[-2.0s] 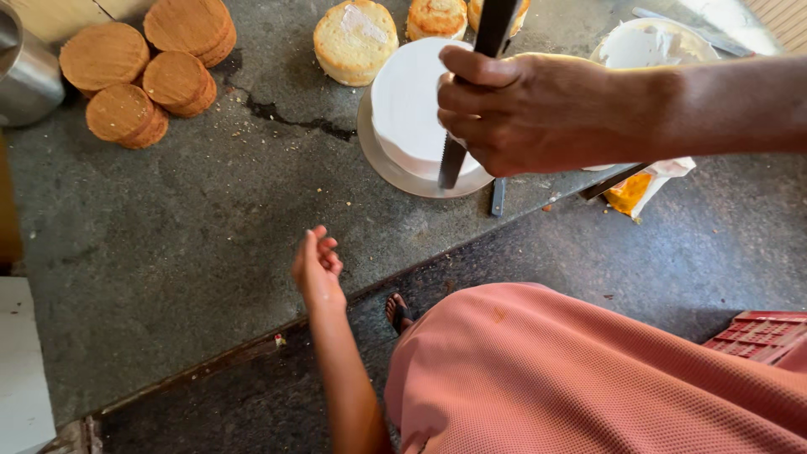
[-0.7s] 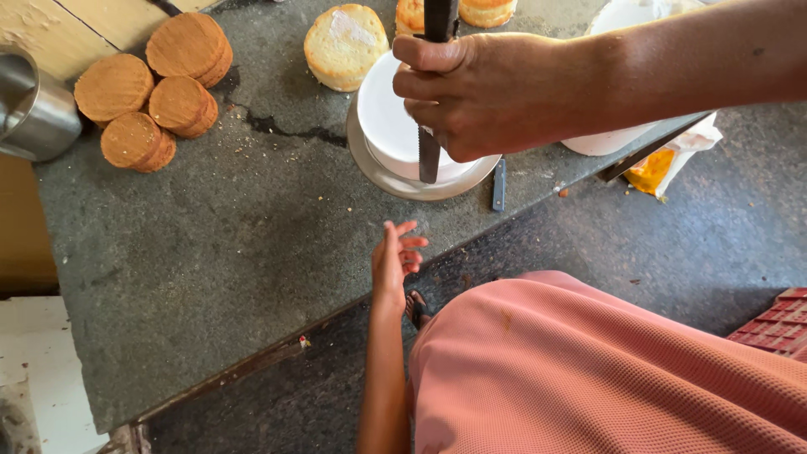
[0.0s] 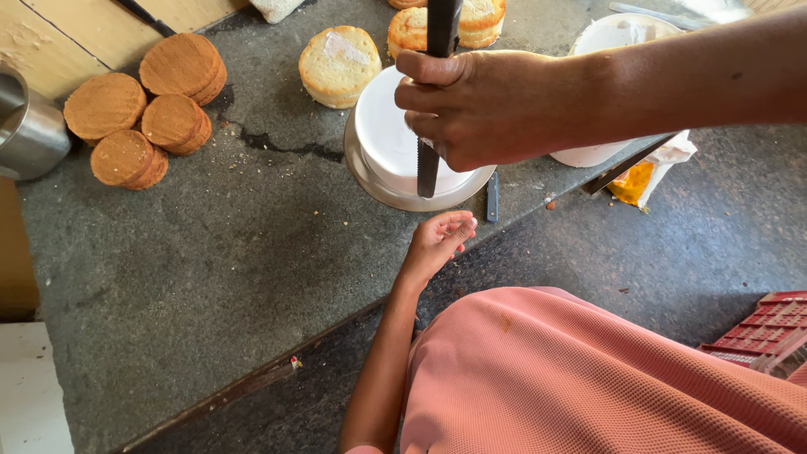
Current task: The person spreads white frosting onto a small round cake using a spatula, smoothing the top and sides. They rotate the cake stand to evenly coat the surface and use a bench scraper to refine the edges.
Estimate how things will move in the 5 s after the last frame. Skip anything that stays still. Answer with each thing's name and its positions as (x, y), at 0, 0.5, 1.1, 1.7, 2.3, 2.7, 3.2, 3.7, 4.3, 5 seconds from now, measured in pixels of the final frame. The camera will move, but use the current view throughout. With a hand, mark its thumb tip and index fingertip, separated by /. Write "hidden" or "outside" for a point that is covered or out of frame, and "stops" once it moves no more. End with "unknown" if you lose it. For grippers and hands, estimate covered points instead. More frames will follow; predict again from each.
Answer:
white frosted round cake: (391, 126) (389, 122) (354, 123) (341, 122) (375, 131) (372, 133) (378, 131) (378, 122) stops
round metal cake turntable: (414, 146) (414, 145) (390, 145) (370, 147) (403, 152) (402, 157) (404, 154) (407, 149) stops
black-handled serrated knife: (435, 88) (428, 81) (389, 76) (382, 89) (425, 83) (419, 91) (427, 90) (426, 82) stops
left hand: (472, 224)/(471, 219) (472, 223)/(467, 213) (346, 185)/(360, 198) (334, 175)/(346, 167) (365, 202)/(381, 205) (356, 201)/(368, 203) (359, 199)/(378, 205) (368, 201)/(384, 202) (379, 198)/(395, 205) (413, 212)/(418, 206)
right hand: (481, 125)/(460, 115) (472, 118)/(456, 108) (422, 115)/(406, 101) (412, 131)/(394, 115) (466, 120)/(450, 109) (466, 121)/(457, 109) (480, 118)/(473, 107) (493, 121)/(496, 113) (491, 116)/(488, 108) (491, 116)/(487, 107)

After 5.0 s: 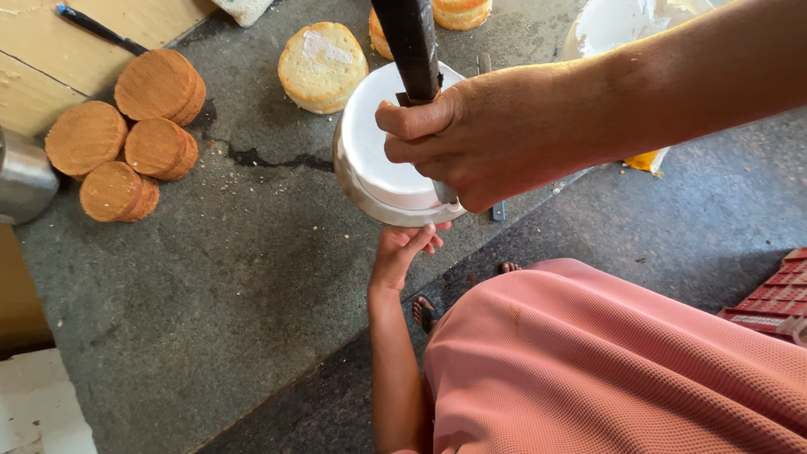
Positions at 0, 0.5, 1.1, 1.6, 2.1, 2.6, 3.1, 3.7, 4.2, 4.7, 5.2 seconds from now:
white frosted round cake: (381, 145) (374, 144) (377, 140) (408, 129) (401, 142) (386, 145) (394, 136) (395, 136) (386, 135) (381, 137) (377, 145)
black-handled serrated knife: (424, 96) (415, 97) (422, 96) (508, 66) (784, 131) (748, 201) (654, 107) (453, 131) (372, 151) (353, 154) (373, 147)
left hand: (416, 222)/(421, 214) (410, 221)/(416, 218) (352, 203)/(361, 193) (411, 212)/(424, 218) (456, 215)/(460, 208) (467, 206)/(473, 199) (450, 208)/(455, 201) (436, 221)/(450, 218) (418, 222)/(434, 222) (436, 221)/(453, 220) (434, 225)/(447, 219)
right hand: (497, 132)/(493, 123) (488, 136)/(487, 125) (494, 139)/(495, 130) (571, 102)/(562, 107) (783, 156)/(781, 140) (769, 198)/(753, 189) (698, 140)/(679, 116) (510, 112)/(465, 111) (413, 122)/(387, 123) (395, 126)/(371, 123) (440, 127)/(421, 114)

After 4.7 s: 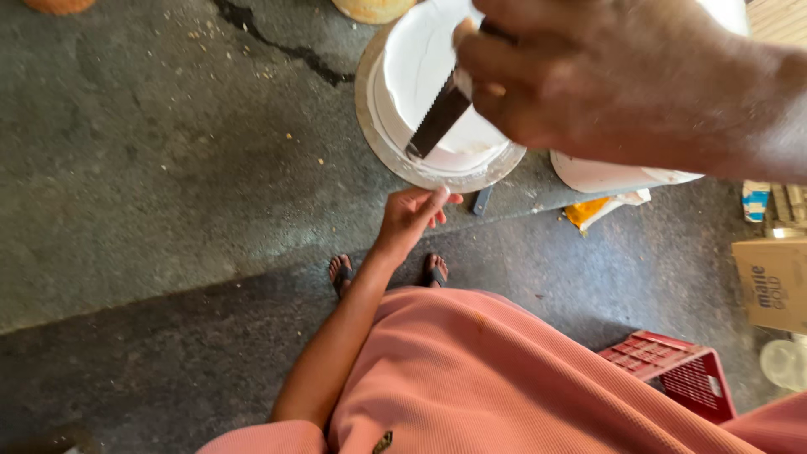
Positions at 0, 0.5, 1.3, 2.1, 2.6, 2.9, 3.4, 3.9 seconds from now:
white frosted round cake: (429, 82) (419, 89) (419, 88) (412, 89) (407, 87) (399, 97) (400, 89) (402, 88)
round metal cake turntable: (439, 108) (432, 112) (431, 114) (434, 116) (434, 116) (429, 119) (424, 115) (432, 116)
black-handled serrated knife: (460, 86) (484, 90) (510, 81) (539, 73) (536, 68) (522, 66) (525, 64) (535, 67)
left hand: (444, 195)/(456, 200) (442, 197)/(452, 197) (428, 196)/(431, 205) (386, 163)/(392, 171) (391, 169)/(397, 174) (421, 189)/(430, 194) (416, 184)/(417, 195) (408, 176)/(413, 189)
right hand: (526, 80)/(504, 63) (569, 106)/(564, 82) (566, 112)/(565, 96) (600, 131)/(594, 121) (593, 135)/(592, 124) (581, 134)/(585, 128) (589, 128)/(580, 121) (597, 125)/(586, 115)

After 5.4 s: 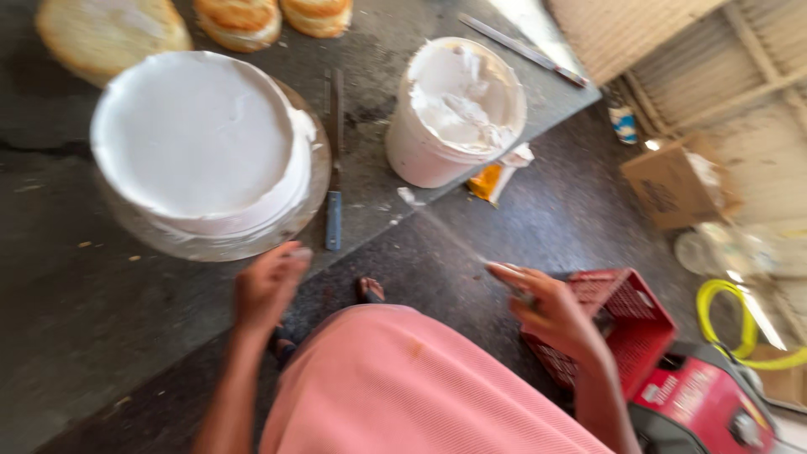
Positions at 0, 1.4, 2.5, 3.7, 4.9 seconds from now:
white frosted round cake: (198, 141) (222, 148) (194, 161) (233, 138) (222, 155)
round metal cake turntable: (212, 164) (226, 168) (198, 179) (240, 156) (224, 175)
black-handled serrated knife: (479, 259) (366, 136) stops
long icing spatula with dark blue handle: (335, 158) (378, 154) (316, 140) (389, 138) (284, 166)
left hand: (301, 258)/(292, 251) (238, 246)/(250, 253) (297, 257)/(337, 272) (270, 247)/(281, 255) (256, 249)/(269, 269)
right hand: (513, 301)/(495, 263) (403, 209)/(406, 178) (330, 181)/(336, 130) (389, 196)/(399, 150) (335, 199)/(327, 182)

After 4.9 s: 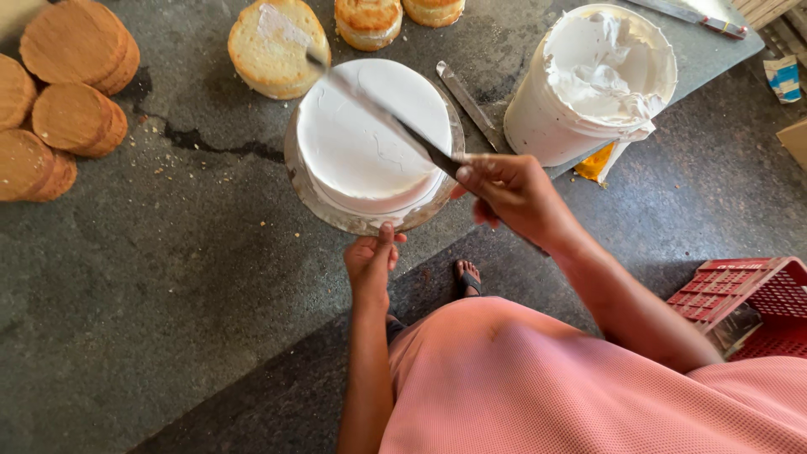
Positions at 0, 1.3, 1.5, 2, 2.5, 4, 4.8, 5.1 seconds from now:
white frosted round cake: (373, 136) (407, 131) (395, 131) (381, 133) (380, 137) (385, 146) (368, 138) (367, 138)
round metal cake turntable: (375, 154) (413, 151) (399, 149) (385, 151) (383, 154) (389, 165) (369, 155) (367, 155)
long icing spatula with dark blue handle: (422, 144) (540, 121) (543, 111) (494, 118) (415, 157) (535, 161) (481, 120) (475, 124)
left hand: (387, 223)/(396, 242) (490, 250)/(479, 234) (409, 224)/(414, 227) (378, 223)/(390, 231) (378, 227)/(388, 232) (413, 229)/(436, 233) (384, 225)/(397, 246) (389, 226)/(403, 240)
right hand: (469, 173)/(458, 158) (529, 167)/(533, 132) (541, 161)/(555, 118) (521, 164)/(524, 151) (475, 188)/(465, 180) (516, 211)/(520, 184) (511, 164)/(523, 162) (502, 165)/(510, 152)

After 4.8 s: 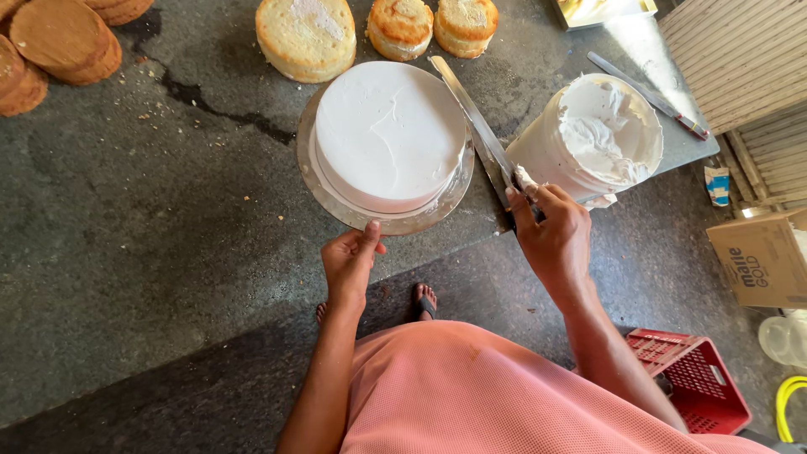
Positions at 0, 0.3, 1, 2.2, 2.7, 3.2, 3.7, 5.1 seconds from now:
white frosted round cake: (390, 135) (389, 135) (388, 159) (403, 147) (401, 146) (402, 151) (392, 144) (401, 147)
round metal cake turntable: (386, 151) (384, 151) (387, 177) (397, 164) (394, 162) (396, 164) (386, 160) (397, 163)
long icing spatula with dark blue handle: (494, 149) (488, 150) (543, 153) (513, 147) (487, 121) (473, 140) (403, 214) (531, 177)
left hand: (374, 226)/(380, 250) (379, 227)/(387, 245) (473, 256)/(479, 276) (399, 240)/(400, 248) (354, 221)/(364, 232) (353, 222)/(361, 232) (351, 222)/(363, 232) (476, 273)/(463, 281)
right hand: (513, 195)/(522, 196) (506, 193)/(513, 184) (537, 166)/(522, 149) (521, 208)/(534, 171) (515, 168)/(520, 156) (508, 186)/(512, 171) (452, 253)/(455, 248) (517, 231)/(521, 200)

